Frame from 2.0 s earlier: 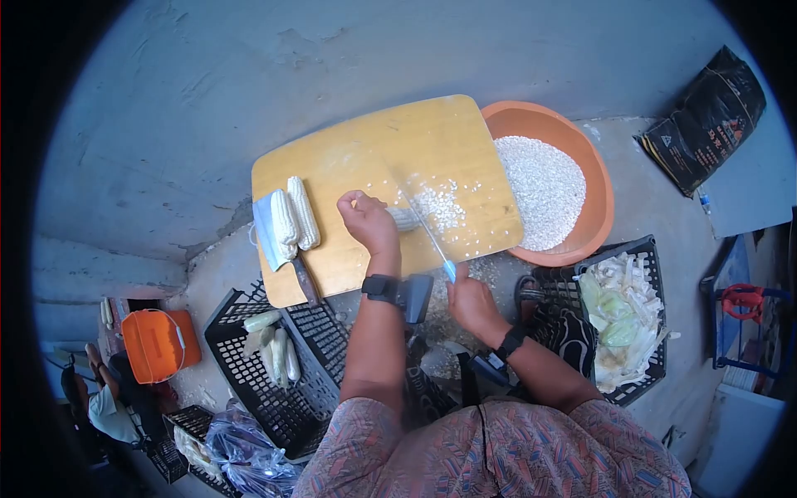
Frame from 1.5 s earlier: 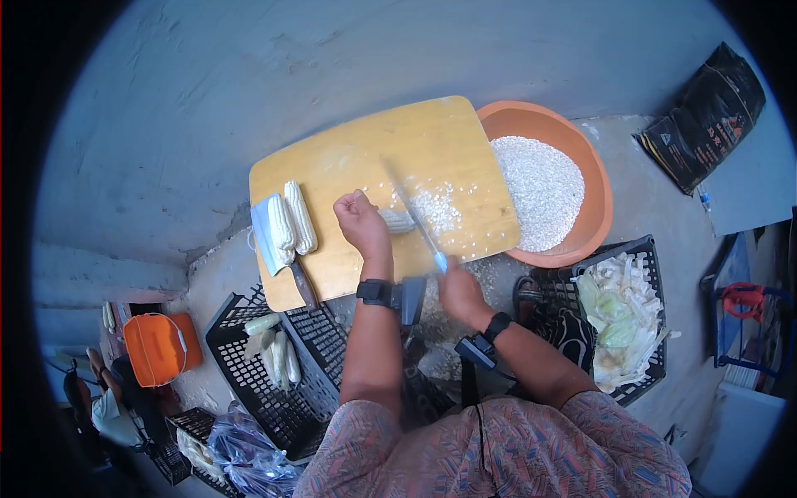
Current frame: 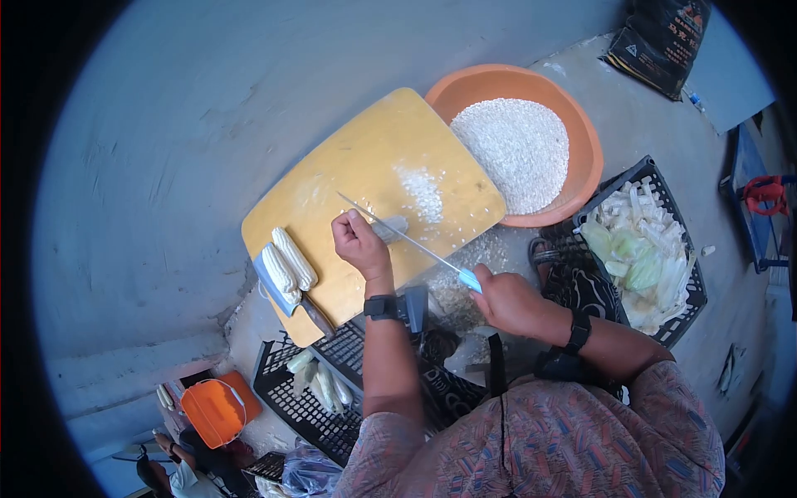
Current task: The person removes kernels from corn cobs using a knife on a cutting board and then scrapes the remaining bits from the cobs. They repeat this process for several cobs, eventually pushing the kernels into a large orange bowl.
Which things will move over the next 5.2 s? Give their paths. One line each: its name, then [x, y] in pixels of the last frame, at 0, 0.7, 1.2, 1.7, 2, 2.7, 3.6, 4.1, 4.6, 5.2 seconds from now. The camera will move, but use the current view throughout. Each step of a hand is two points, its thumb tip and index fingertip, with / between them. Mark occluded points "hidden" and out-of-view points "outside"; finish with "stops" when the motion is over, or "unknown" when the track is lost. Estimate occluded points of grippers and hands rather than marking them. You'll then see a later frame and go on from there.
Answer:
long knife with light blue handle: [413, 243] [378, 205] [399, 219] [396, 201] [396, 221] [392, 213] [390, 205] [386, 205] [381, 196] [384, 242]
white corn cob: [380, 232] [398, 221] [396, 222] [389, 221] [383, 223] [381, 222] [394, 217] [377, 226] [390, 228] [375, 235]
left hand: [351, 211]/[358, 218] [374, 196]/[383, 212] [366, 195]/[376, 214] [355, 197]/[370, 214] [348, 201]/[364, 217] [349, 201]/[364, 219] [364, 196]/[375, 215] [349, 210]/[353, 231] [372, 214]/[364, 222] [346, 228]/[342, 235]
right hand: [478, 295]/[485, 283] [441, 241]/[440, 233] [470, 264]/[466, 255] [445, 243]/[447, 237] [457, 263]/[462, 255] [456, 257]/[457, 251] [444, 240]/[445, 240] [445, 253]/[447, 245] [432, 253]/[439, 244] [452, 292]/[456, 283]

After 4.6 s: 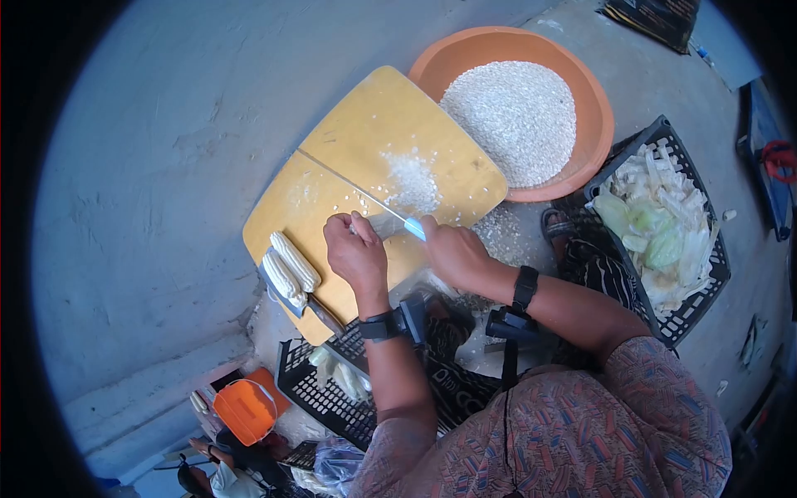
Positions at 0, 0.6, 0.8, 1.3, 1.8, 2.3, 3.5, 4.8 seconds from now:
long knife with light blue handle: [365, 193] [371, 245] [366, 237] [352, 200] [372, 206] [365, 199] [362, 211] [373, 211]
white corn cob: [379, 227] [364, 234] [364, 231] [374, 217] [372, 214] [385, 214] [368, 227] [377, 223]
left hand: [356, 214]/[351, 224] [333, 233]/[331, 239] [331, 232]/[333, 237] [354, 205]/[355, 212] [347, 197]/[346, 205] [365, 200]/[363, 204] [346, 220]/[338, 224] [353, 218]/[351, 220]
right hand: [427, 247]/[434, 237] [450, 291]/[454, 280] [452, 284]/[449, 270] [421, 242]/[421, 229] [443, 247]/[442, 236] [427, 234]/[426, 229] [428, 263]/[434, 250] [440, 257]/[441, 247]

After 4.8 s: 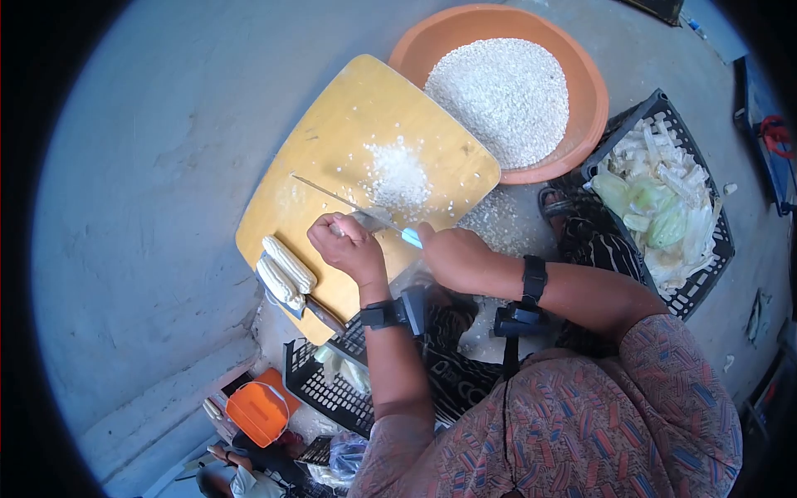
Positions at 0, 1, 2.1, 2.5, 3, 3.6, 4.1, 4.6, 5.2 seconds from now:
long knife with light blue handle: [360, 209] [360, 201] [349, 218] [371, 224] [352, 209] [353, 212] [376, 222] [362, 209] [369, 220]
left hand: [340, 219]/[338, 221] [340, 238]/[334, 233] [345, 234]/[341, 231] [344, 229]/[340, 227] [357, 227]/[352, 223] [352, 227]/[348, 224] [345, 227]/[340, 223] [355, 225]/[350, 222] [340, 226]/[336, 223]
right hand: [433, 252]/[434, 240] [426, 245]/[429, 238] [429, 258]/[425, 243] [455, 268]/[450, 254] [429, 249]/[425, 235] [429, 252]/[425, 238] [452, 263]/[453, 251] [435, 244]/[434, 235] [444, 262]/[448, 252]

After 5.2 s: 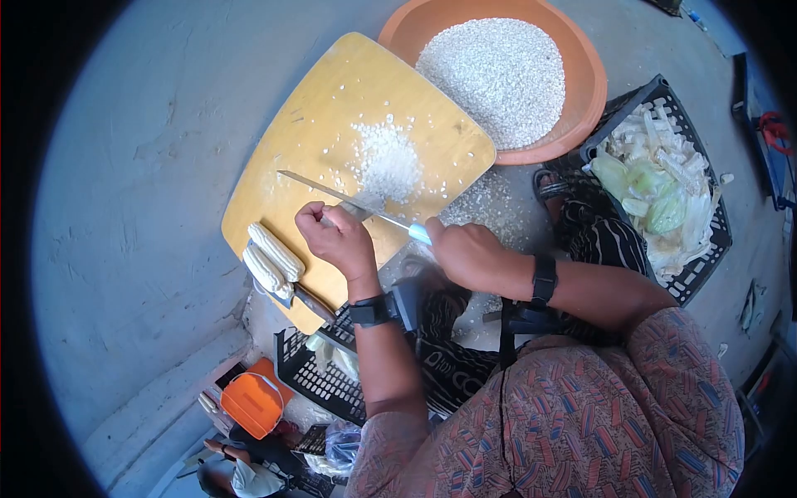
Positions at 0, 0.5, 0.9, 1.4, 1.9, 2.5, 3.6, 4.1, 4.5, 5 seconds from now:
long knife with light blue handle: [357, 203] [356, 202] [358, 203] [353, 193] [350, 186] [353, 176] [345, 203] [343, 192] [343, 181] [356, 182]
white corn cob: [351, 209] [348, 209] [345, 210] [357, 211] [350, 214] [355, 208] [350, 202] [357, 199] [366, 200] [367, 198]
left hand: [327, 211]/[322, 207] [318, 210]/[315, 206] [317, 205]/[320, 210] [334, 204]/[333, 215] [319, 210]/[324, 227] [327, 206]/[332, 217] [341, 212]/[320, 204] [336, 206]/[327, 208] [346, 195]/[343, 204] [343, 188]/[345, 202]
right hand: [437, 247]/[441, 236] [440, 250]/[440, 237] [437, 250]/[440, 237] [421, 234]/[425, 230] [421, 239]/[426, 229] [425, 225]/[427, 219] [439, 251]/[439, 240] [431, 250]/[432, 232] [422, 231]/[422, 215] [435, 233]/[433, 219]

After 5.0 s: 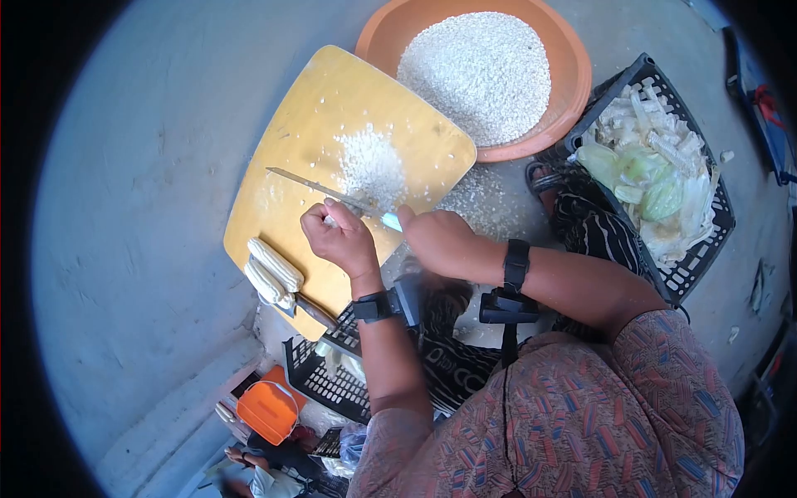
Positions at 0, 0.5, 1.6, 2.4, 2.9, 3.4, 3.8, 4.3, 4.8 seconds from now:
long knife with light blue handle: [337, 195] [333, 194] [341, 195] [339, 198] [342, 218] [330, 198] [343, 210] [328, 197] [339, 214]
white corn cob: [350, 209] [337, 215] [334, 215] [344, 222] [338, 221] [347, 218] [335, 221] stops
left hand: [326, 202]/[329, 215] [311, 209]/[317, 218] [310, 211]/[316, 220] [324, 217]/[329, 227] [307, 220]/[313, 226] [322, 210]/[328, 221] [308, 216]/[316, 223] [294, 221]/[307, 223] [289, 224]/[309, 226]
right hand: [418, 238]/[415, 224] [404, 234]/[404, 223] [417, 230]/[417, 223] [415, 236]/[415, 225] [435, 255]/[432, 242] [411, 241]/[405, 223] [428, 248]/[424, 233] [403, 240]/[409, 227] [423, 262]/[425, 246]

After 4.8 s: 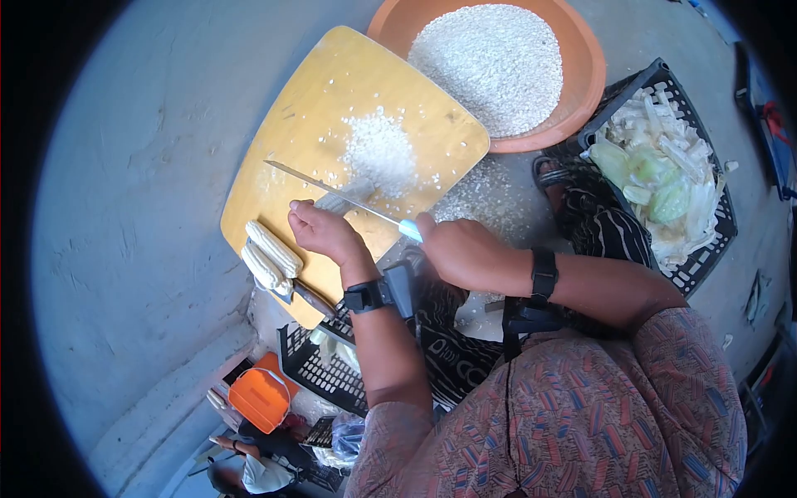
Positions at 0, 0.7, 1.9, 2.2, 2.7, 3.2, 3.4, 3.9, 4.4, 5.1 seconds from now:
long knife with light blue handle: [346, 197] [354, 194] [354, 188] [356, 172] [356, 190] [359, 188] [357, 185] [356, 184] [339, 194] [362, 166]
white corn cob: [336, 202] [336, 202] [342, 202] [355, 195] [341, 213] [338, 210] [339, 211] [339, 215] [271, 226] [265, 226]
left hand: [293, 205]/[313, 208] [324, 198]/[324, 201] [329, 198]/[324, 204] [344, 191]/[337, 197] [306, 200]/[306, 215] [302, 203]/[302, 219] [301, 205]/[304, 222] [314, 216]/[311, 227] [246, 254]/[263, 256] [242, 263]/[259, 261]
right hand: [433, 250]/[435, 234] [443, 245]/[443, 231] [438, 232]/[436, 220] [425, 214]/[428, 203] [431, 240]/[432, 227] [430, 232]/[430, 224] [424, 232]/[426, 222] [418, 241]/[425, 229] [407, 241]/[418, 230] [418, 221]/[428, 204]

